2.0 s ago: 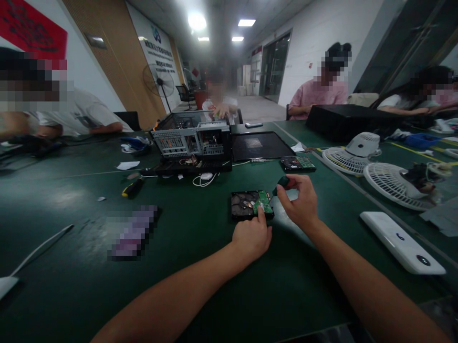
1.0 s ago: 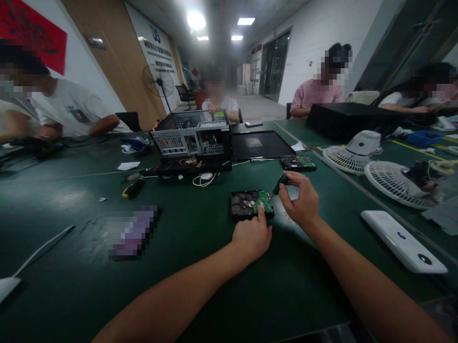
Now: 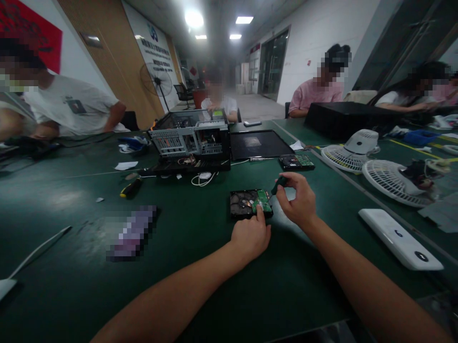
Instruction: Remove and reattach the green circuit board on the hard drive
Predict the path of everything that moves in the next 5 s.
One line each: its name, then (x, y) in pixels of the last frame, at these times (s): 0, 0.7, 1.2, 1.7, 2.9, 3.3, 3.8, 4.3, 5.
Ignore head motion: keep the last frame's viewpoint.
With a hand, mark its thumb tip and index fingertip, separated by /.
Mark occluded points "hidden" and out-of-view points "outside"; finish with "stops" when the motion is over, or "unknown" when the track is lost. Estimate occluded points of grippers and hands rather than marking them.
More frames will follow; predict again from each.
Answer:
screwdriver with dark green handle: (279, 184) (277, 183) (276, 182) (277, 182) (278, 182) (279, 181) (279, 181) (280, 183) (294, 184)
right hand: (279, 187)/(284, 175) (275, 188)/(281, 173) (277, 187)/(279, 171) (278, 187)/(281, 172) (277, 186)/(283, 174) (277, 186)/(283, 174) (279, 186)/(285, 171) (276, 188)/(282, 171) (287, 181)/(294, 170)

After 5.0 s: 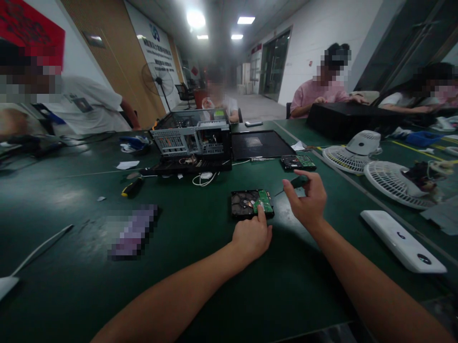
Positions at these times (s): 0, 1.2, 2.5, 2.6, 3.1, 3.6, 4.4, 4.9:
hard drive with green circuit board: (253, 204) (253, 204) (253, 203) (253, 203) (255, 205) (265, 217) (267, 219) (270, 221)
screwdriver with dark green handle: (295, 184) (303, 189) (303, 188) (303, 188) (300, 191) (298, 193) (294, 198) (294, 197)
left hand: (270, 227)/(261, 204) (270, 228)/(262, 205) (249, 195)/(249, 190) (239, 188)/(237, 182) (237, 185)/(238, 188) (242, 192)/(246, 204) (251, 204)/(254, 204) (252, 209)/(258, 196)
right hand: (288, 182)/(296, 171) (300, 187)/(302, 187) (300, 188)/(303, 188) (300, 188)/(302, 188) (296, 191)/(300, 194) (290, 196)/(295, 202) (286, 206)/(292, 211) (284, 204)/(290, 209)

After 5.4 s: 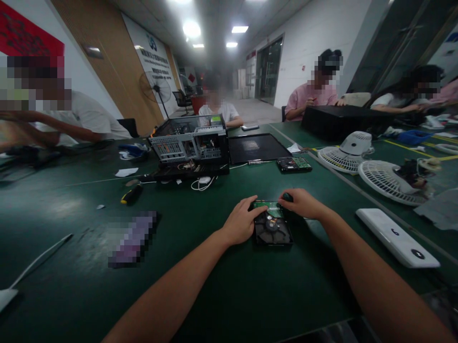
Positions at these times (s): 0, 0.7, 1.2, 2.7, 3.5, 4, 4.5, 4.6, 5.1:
screwdriver with dark green handle: (287, 198) (287, 200) (299, 187) (288, 190) (288, 190) (287, 192) (290, 188) (288, 190) (285, 190)
right hand: (279, 201)/(280, 202) (279, 204)/(279, 205) (303, 172)/(295, 178) (294, 179)/(287, 185) (294, 178)/(286, 184) (289, 182)/(286, 183) (295, 177)/(285, 184) (294, 177)/(286, 183) (289, 180)/(284, 178)

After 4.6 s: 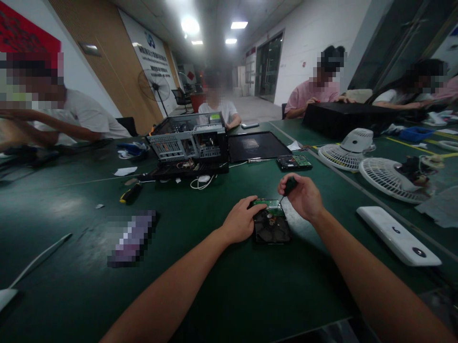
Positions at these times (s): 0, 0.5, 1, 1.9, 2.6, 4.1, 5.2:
right hand: (295, 175)/(287, 181) (290, 178)/(284, 176) (298, 170)/(286, 180) (285, 180)/(284, 179) (288, 175)/(289, 191) (294, 170)/(285, 175) (288, 176)/(285, 180)

